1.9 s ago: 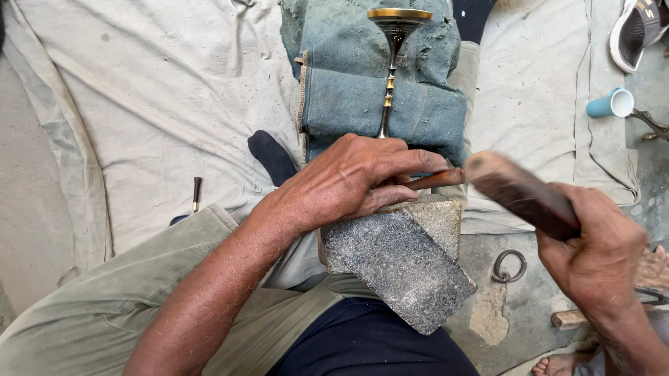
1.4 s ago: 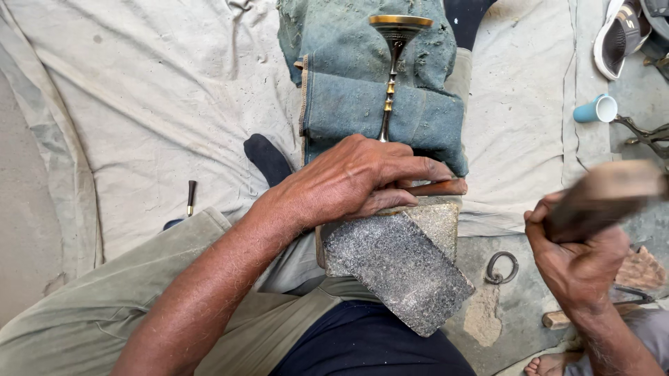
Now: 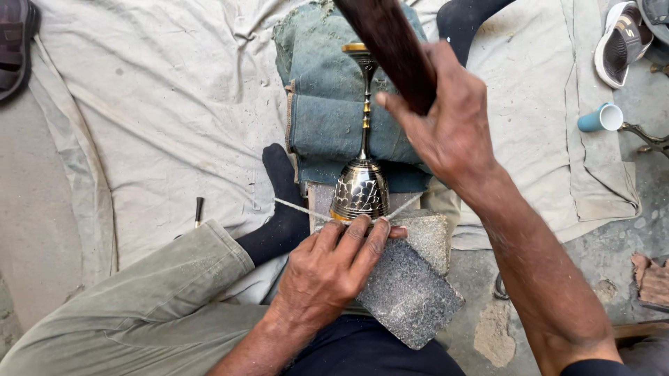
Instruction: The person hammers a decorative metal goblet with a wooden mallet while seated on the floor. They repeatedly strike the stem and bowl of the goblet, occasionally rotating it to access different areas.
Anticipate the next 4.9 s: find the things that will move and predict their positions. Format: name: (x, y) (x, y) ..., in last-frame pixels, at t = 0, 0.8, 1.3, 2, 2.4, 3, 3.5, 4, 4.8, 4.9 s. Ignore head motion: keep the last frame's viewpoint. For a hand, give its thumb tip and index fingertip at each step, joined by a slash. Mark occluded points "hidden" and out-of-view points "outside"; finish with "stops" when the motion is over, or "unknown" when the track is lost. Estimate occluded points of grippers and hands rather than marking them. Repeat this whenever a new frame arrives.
dark wooden mallet stick: (392, 47) (357, 71) (363, 24) (525, 66) (558, 77) (549, 98) (555, 106) (607, 87) (592, 110) (540, 125)
small brown chisel: (385, 231) (392, 229) (389, 224) (346, 147) (370, 148) (383, 156) (385, 158) (383, 155) (389, 178) (388, 177)
black and gold engraved metal goblet: (365, 141) (367, 162) (372, 137) stops
left hand: (365, 253)/(381, 218) (368, 255)/(387, 218) (365, 247)/(379, 214) (358, 172)/(351, 138) (374, 175)/(374, 127) (380, 186)/(388, 136) (382, 187)/(393, 137) (382, 184)/(392, 134) (387, 205)/(390, 159) (389, 204)/(393, 163)
right hand: (380, 99)/(410, 73) (351, 54)/(356, 57) (370, 71)/(395, 50) (470, 109)/(498, 74) (505, 164)/(514, 136) (537, 165)/(534, 144) (532, 165)/(529, 139) (544, 156)/(543, 117) (529, 175)/(543, 139) (517, 185)/(526, 158)

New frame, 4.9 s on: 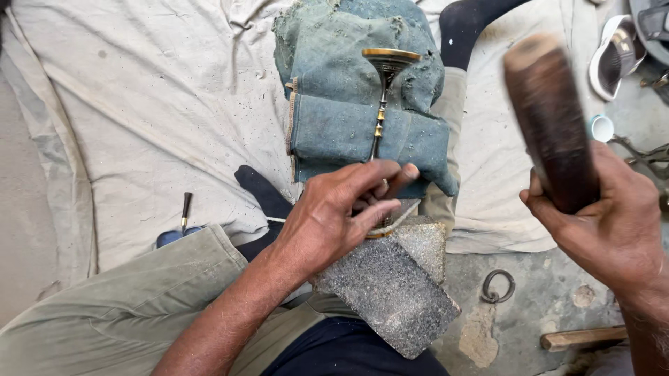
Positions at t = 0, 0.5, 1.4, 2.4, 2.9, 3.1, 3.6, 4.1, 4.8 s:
dark wooden mallet stick: (556, 136) (499, 169) (482, 171) (500, 165) (542, 142) (527, 149) (492, 170) (550, 119) (559, 122)
left hand: (397, 211)/(404, 170) (390, 203)/(387, 164) (395, 204)/(395, 166) (395, 208)/(395, 166) (398, 207)/(399, 170) (398, 204)/(399, 164) stops
right hand: (527, 196)/(539, 169) (540, 203)/(534, 161) (528, 204)/(523, 174) (534, 197)/(538, 169) (526, 202)/(529, 164) (522, 202)/(527, 167) (524, 197)/(530, 176) (511, 186)/(521, 162) (515, 187)/(532, 166)

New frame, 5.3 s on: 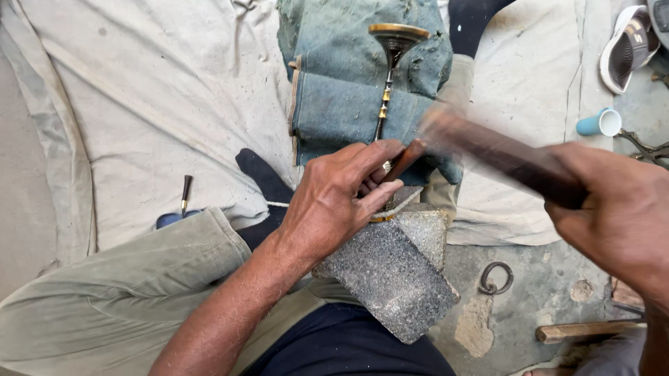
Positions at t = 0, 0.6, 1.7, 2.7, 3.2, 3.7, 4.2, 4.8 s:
dark wooden mallet stick: (512, 159) (565, 114) (482, 144) (580, 74) (599, 64) (592, 108) (625, 105) (638, 157)
small brown chisel: (402, 162) (403, 164) (400, 166) (401, 164) (399, 161) (398, 163) (399, 161) (368, 140)
left hand: (399, 192)/(403, 148) (398, 191)/(401, 145) (396, 192)/(404, 143) (395, 192)/(401, 143) (394, 191)/(402, 140) (392, 189)/(401, 141) (392, 188)/(400, 140) (374, 173)/(370, 120)
right hand: (543, 185)/(550, 165) (538, 177)/(540, 145) (524, 175)/(529, 136) (503, 153)/(513, 125) (499, 148)/(523, 129) (545, 171)/(561, 130) (546, 184)/(567, 162) (567, 172)/(594, 131)

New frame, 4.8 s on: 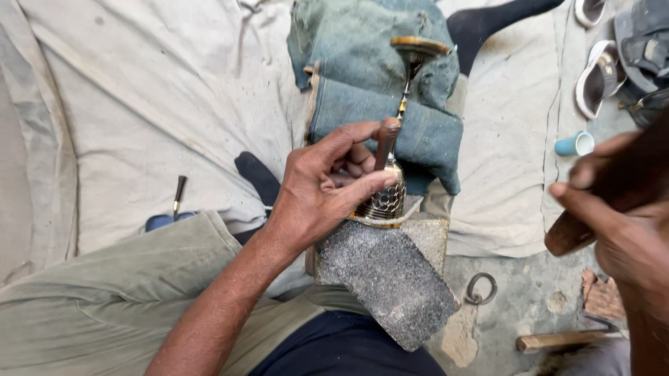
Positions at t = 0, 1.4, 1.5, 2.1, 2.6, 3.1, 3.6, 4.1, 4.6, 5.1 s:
dark wooden mallet stick: (627, 178) (575, 158) (537, 176) (642, 181) (522, 195) (561, 171) (530, 164) (506, 172) (485, 171) (506, 157)
small brown chisel: (384, 149) (407, 178) (407, 179) (409, 179) (371, 158) (411, 169) (415, 170) stops
left hand: (388, 181)/(387, 130) (399, 206)/(411, 162) (400, 207)/(413, 163) (400, 207)/(413, 161) (378, 186)/(378, 138) (410, 195)/(418, 150) (412, 197)/(421, 151) (412, 199)/(423, 156) (411, 196)/(423, 153) (412, 193)/(426, 147)
right hand: (563, 188)/(589, 152) (559, 202)/(570, 176) (552, 201)/(556, 167) (559, 185)/(576, 158) (500, 202)/(508, 167) (508, 229)/(530, 188) (516, 216)/(528, 163) (511, 207)/(522, 155) (499, 214)/(505, 163) (499, 206)/(513, 159)

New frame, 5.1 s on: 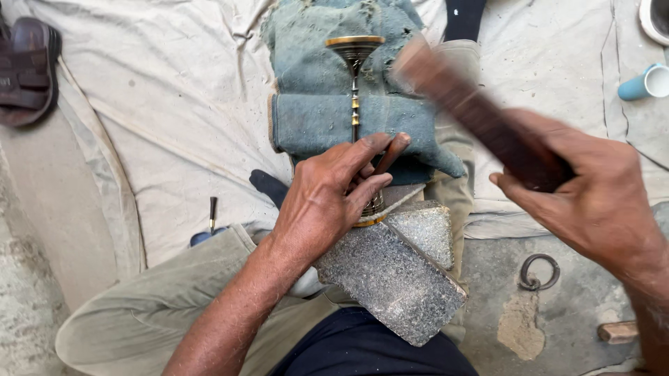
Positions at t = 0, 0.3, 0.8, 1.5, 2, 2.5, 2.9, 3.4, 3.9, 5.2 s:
dark wooden mallet stick: (493, 123) (608, 93) (575, 115) (503, 91) (499, 77) (451, 120) (563, 65) (544, 75) (611, 77) (534, 83)
small brown chisel: (388, 158) (387, 157) (373, 152) (382, 147) stops
left hand: (387, 183)/(387, 133) (387, 184)/(387, 136) (378, 180)/(371, 130) (386, 176)/(383, 125) (387, 176)/(390, 129) (387, 175)/(389, 130) (388, 172)/(383, 124) (388, 175)/(389, 129) (388, 174)/(382, 129) (385, 175)/(389, 125)
right hand: (497, 180)/(502, 124) (521, 145)/(558, 83) (510, 164)/(534, 131) (513, 159)/(516, 137) (495, 146)/(483, 118) (492, 148)/(490, 125) (510, 146)/(513, 108) (516, 152)/(510, 130) (535, 150)/(543, 122) (542, 151)/(545, 131)

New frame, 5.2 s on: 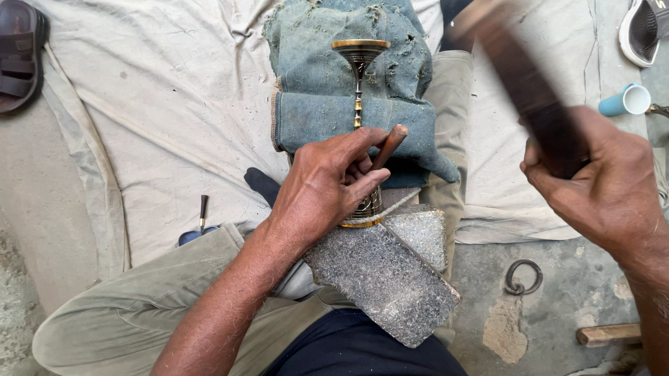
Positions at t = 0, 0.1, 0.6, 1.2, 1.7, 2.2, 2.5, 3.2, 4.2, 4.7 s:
dark wooden mallet stick: (528, 96) (494, 139) (492, 108) (462, 124) (515, 97) (621, 114) (511, 98) (504, 103) (530, 88) (476, 129)
small brown chisel: (387, 149) (388, 150) (388, 145) (385, 145) (384, 143) (388, 144) (392, 140) stops
left hand: (385, 179)/(392, 130) (387, 178)/(391, 134) (386, 173)/(390, 122) (384, 175)/(386, 129) (385, 172)/(385, 129) (390, 172)/(391, 122) stops
right hand: (534, 161)/(537, 142) (531, 163)/(536, 145) (517, 156)/(519, 136) (509, 161)/(503, 142) (515, 152)/(517, 132) (544, 150)/(561, 124) (528, 164)/(531, 141) (509, 167)/(508, 154) (503, 159)/(503, 139) (508, 163)/(510, 147)

